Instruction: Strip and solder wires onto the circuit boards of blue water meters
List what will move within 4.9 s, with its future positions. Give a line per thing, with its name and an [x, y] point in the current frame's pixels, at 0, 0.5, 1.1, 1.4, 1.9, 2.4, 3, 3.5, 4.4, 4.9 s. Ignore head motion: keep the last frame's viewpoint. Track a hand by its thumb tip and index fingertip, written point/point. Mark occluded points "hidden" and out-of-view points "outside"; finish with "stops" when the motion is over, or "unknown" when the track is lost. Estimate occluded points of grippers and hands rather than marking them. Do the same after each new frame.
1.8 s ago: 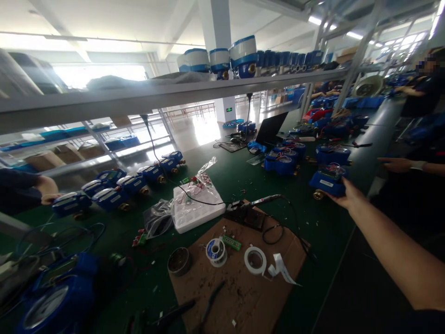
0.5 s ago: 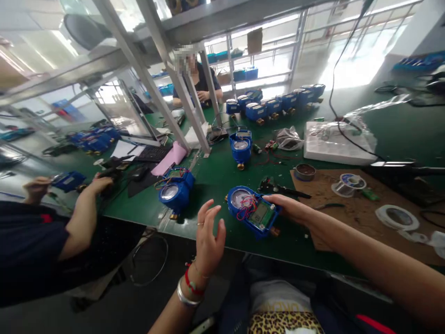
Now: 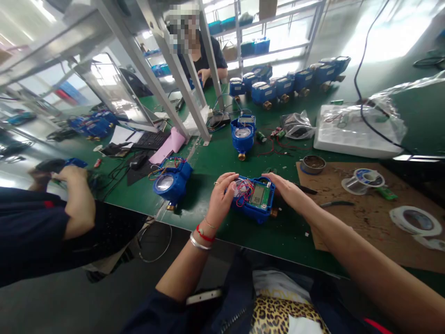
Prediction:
blue water meter with exposed circuit board and wires: [252, 197] [254, 201] [259, 200] [260, 199] [258, 200] [256, 201] stops
left hand: [235, 183]/[240, 177] [235, 204]/[232, 189] [252, 216]/[257, 204] [250, 213]/[254, 205] [241, 210]/[238, 199] [235, 202]/[239, 198] [242, 201]/[247, 196] [238, 196]/[241, 196] [242, 198]/[246, 195] [243, 199]/[248, 196]
right hand: [269, 174]/[259, 179] [276, 188]/[265, 178] [277, 193]/[268, 178] [278, 193]/[269, 178] [277, 193]/[268, 179] stops

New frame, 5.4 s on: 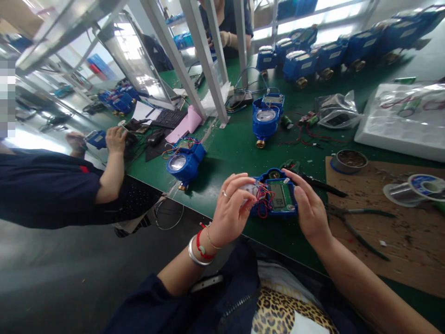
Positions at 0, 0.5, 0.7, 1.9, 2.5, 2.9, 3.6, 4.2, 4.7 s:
green and black wire stripper: [308, 179] [308, 179] [308, 179] [352, 182] [295, 231] [293, 229] [292, 228] [318, 231] [335, 239]
left hand: [256, 201]/[257, 201] [253, 206]/[254, 207] [253, 208]/[256, 207] [261, 200]/[265, 197] [260, 198]/[261, 202] [259, 199]/[259, 202] [258, 200]/[259, 202] [258, 201]/[259, 201] [246, 198]/[251, 189]
right hand: [296, 189]/[286, 173] [295, 191]/[290, 172] [285, 200]/[285, 178] [352, 196]/[330, 180] [277, 244]/[272, 247] [275, 240]/[273, 247] [274, 240]/[273, 247] [294, 242]/[285, 240] [312, 255]/[296, 246]

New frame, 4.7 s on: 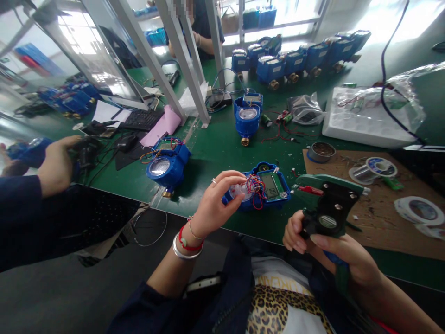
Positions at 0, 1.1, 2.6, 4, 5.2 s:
green and black wire stripper: [330, 219] [293, 202] [289, 205] [317, 185] [371, 170]
left hand: [243, 194]/[247, 184] [255, 177]/[263, 174] [254, 180]/[255, 182] [241, 174]/[247, 167] [266, 194]/[273, 192]
right hand: [313, 238]/[298, 233] [278, 224]/[272, 227] [275, 226]/[274, 230] [303, 188]/[304, 182] [374, 180]/[334, 163]

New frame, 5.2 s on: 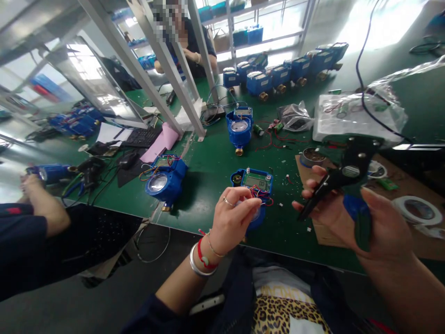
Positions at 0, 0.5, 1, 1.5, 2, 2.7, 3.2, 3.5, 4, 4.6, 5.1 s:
green and black wire stripper: [348, 178] [298, 224] [297, 221] [297, 221] [314, 214] [291, 184] [287, 197] stops
small black heat-shrink sleeve: hidden hidden hidden hidden hidden hidden hidden hidden [286, 144] [277, 150] [250, 179]
left hand: [256, 205]/[262, 203] [254, 207]/[260, 203] [254, 205]/[259, 207] [254, 205]/[258, 207] [252, 204]/[255, 206] [248, 199]/[251, 198] [243, 192]/[242, 187] [244, 192]/[243, 190] [244, 194]/[245, 195] [240, 189]/[241, 190] [244, 189]/[244, 189]
right hand: [353, 187]/[318, 172] [303, 248]/[276, 230] [298, 243]/[278, 237] [296, 242]/[278, 239] [313, 237]/[290, 230] [289, 197]/[296, 181] [324, 179]/[320, 174] [356, 162]/[347, 158] [290, 148]/[292, 148] [279, 149]/[278, 148] [252, 179]/[253, 177]

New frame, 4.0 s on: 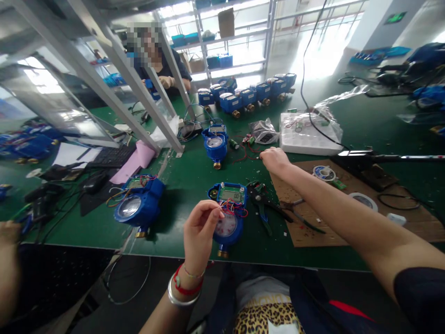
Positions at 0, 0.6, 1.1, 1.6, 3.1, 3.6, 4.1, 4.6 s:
small black heat-shrink sleeve: [258, 157] [249, 163] [223, 195] [221, 197] hidden hidden hidden hidden
left hand: [219, 210]/[220, 211] [214, 206]/[216, 206] [217, 205]/[218, 205] [217, 204]/[218, 205] [222, 208]/[218, 201] [216, 205]/[221, 202] [222, 202]/[223, 203] [225, 203]/[225, 205]
right hand: [262, 160]/[263, 160] [250, 163]/[249, 162] [224, 196]/[225, 193] [224, 197]/[224, 195] [221, 206]/[219, 204] [225, 198]/[225, 200] [246, 183]/[244, 178] [273, 172]/[294, 156]

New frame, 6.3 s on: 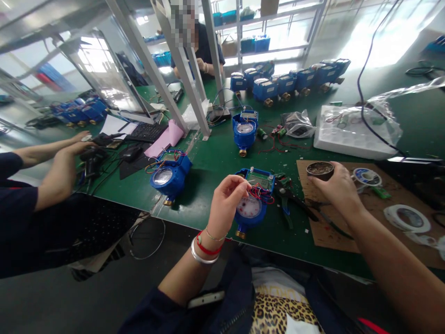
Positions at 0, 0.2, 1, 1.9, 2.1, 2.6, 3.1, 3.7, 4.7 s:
left hand: [247, 183]/[249, 188] [245, 182]/[247, 187] [244, 184]/[246, 188] [253, 192]/[256, 193] [249, 190]/[251, 193] [250, 192]/[252, 195] [249, 194]/[250, 197] [244, 191]/[245, 192] [250, 196]/[252, 199]
right hand: [310, 176]/[326, 162] [310, 175]/[324, 159] [260, 198]/[259, 197] [263, 195]/[261, 195] [259, 200]/[253, 198] [263, 196]/[252, 194] [262, 199]/[258, 187] [265, 201]/[262, 193] [268, 187]/[263, 163]

